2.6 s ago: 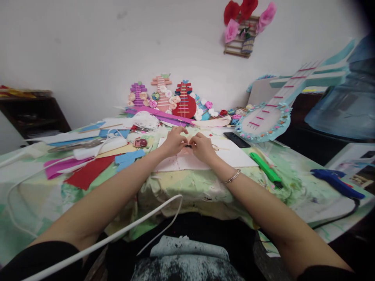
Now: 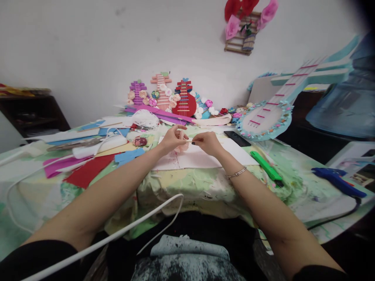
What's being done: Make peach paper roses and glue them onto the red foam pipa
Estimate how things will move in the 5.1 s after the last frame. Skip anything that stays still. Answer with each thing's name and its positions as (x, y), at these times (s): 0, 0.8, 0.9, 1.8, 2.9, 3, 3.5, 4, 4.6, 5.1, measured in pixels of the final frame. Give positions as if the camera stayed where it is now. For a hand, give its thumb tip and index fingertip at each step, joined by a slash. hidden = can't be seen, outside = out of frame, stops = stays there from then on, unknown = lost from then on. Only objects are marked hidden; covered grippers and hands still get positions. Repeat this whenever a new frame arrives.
peach paper rose: (183, 145) (188, 151) stops
thin wooden stick: (188, 139) (196, 129) (196, 129) (197, 130) (195, 131) (195, 131) (194, 133) (190, 137) stops
left hand: (186, 142)/(187, 130) (195, 146)/(196, 142) (196, 147)/(196, 143) (193, 139)/(191, 138) (193, 141)/(188, 139) (192, 140)/(188, 139) (192, 142)/(189, 140) (192, 143)/(190, 140) (189, 135)/(188, 139) (191, 136)/(189, 139)

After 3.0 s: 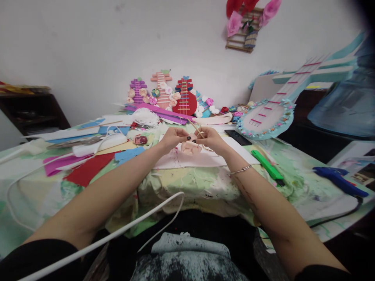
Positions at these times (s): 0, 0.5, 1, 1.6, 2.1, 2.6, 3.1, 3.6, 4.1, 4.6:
peach paper rose: (189, 148) (188, 149) (187, 149) (187, 148) (187, 148) (187, 148) (187, 147) (185, 143) stops
thin wooden stick: (196, 130) (195, 132) (191, 136) (191, 136) (192, 134) (192, 136) (192, 138) (188, 134) (192, 133) (192, 133)
right hand: (195, 142)/(196, 137) (194, 136)/(193, 138) (199, 137)/(193, 137) (199, 138)/(190, 135) (200, 136)/(193, 136) (199, 136)/(197, 139) (198, 137)/(197, 139) (197, 135)/(198, 137) stops

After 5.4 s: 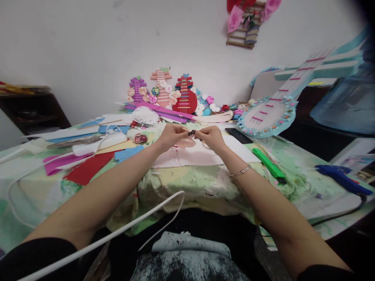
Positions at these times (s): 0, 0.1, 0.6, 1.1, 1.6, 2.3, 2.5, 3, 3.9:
left hand: (195, 133)/(193, 135) (196, 134)/(194, 135) (194, 136)/(193, 133) (193, 134)/(192, 133) (193, 132)/(193, 131) (193, 136)/(193, 134) (192, 137)/(192, 135) stops

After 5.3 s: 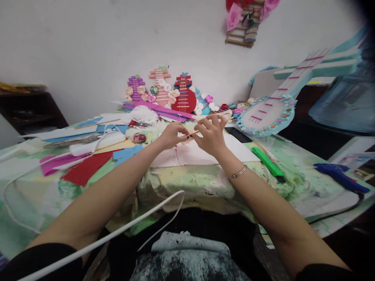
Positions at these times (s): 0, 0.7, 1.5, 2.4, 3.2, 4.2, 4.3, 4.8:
peach paper rose: (187, 139) (190, 130) (190, 133) (191, 133) (192, 139) (193, 144) stops
thin wooden stick: (195, 133) (185, 100) (188, 104) (188, 106) (195, 112) (203, 123) stops
left hand: (189, 136)/(188, 136) (185, 132)/(187, 129) (187, 136)/(190, 133) (187, 134)/(189, 132) (187, 140)/(188, 137) (190, 146)/(189, 144) stops
right hand: (194, 132)/(195, 132) (200, 125)/(197, 122) (191, 136)/(190, 129) (192, 135)/(193, 128) (192, 129)/(191, 126) (194, 129)/(198, 128) stops

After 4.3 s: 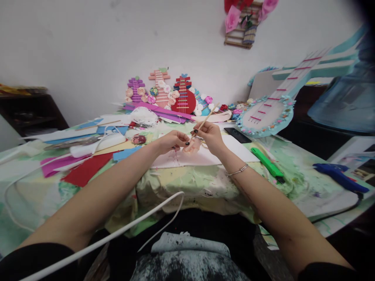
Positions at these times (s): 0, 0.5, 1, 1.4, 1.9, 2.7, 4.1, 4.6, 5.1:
peach paper rose: (192, 145) (192, 145) (192, 145) (193, 145) (192, 143) (189, 140) (190, 139) stops
thin wooden stick: (203, 124) (202, 124) (203, 124) (205, 123) (214, 128) hidden hidden hidden hidden
left hand: (189, 147)/(189, 145) (189, 147)/(188, 144) (189, 147)/(188, 145) (191, 146)/(189, 144) (190, 143)/(189, 140) (185, 136)/(186, 132) (187, 139)/(186, 132) (192, 138)/(188, 127) (190, 134)/(187, 125)
right hand: (193, 131)/(197, 129) (193, 131)/(197, 129) (193, 131)/(196, 129) (197, 127)/(200, 126) (214, 128)/(214, 129) (208, 136)/(208, 134) (190, 144)/(188, 137) (192, 137)/(192, 134) (190, 136)/(190, 133)

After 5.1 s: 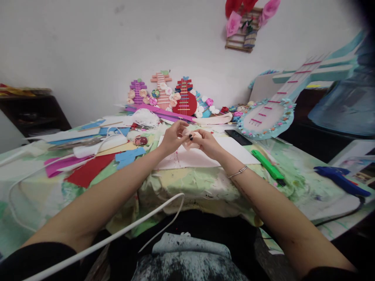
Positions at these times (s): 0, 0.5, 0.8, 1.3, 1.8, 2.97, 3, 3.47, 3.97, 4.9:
peach paper rose: (191, 138) (191, 142) (191, 140) (190, 143) (190, 140) (188, 142) (188, 142) (189, 144) (189, 145) (188, 147)
left hand: (191, 136)/(188, 127) (190, 137)/(193, 132) (194, 136)/(190, 130) (192, 138)/(189, 136) (190, 137)/(186, 130) (187, 134)/(190, 132) (188, 134)/(189, 133) (192, 137)/(192, 136) (190, 141)/(190, 140) (188, 141)/(186, 142)

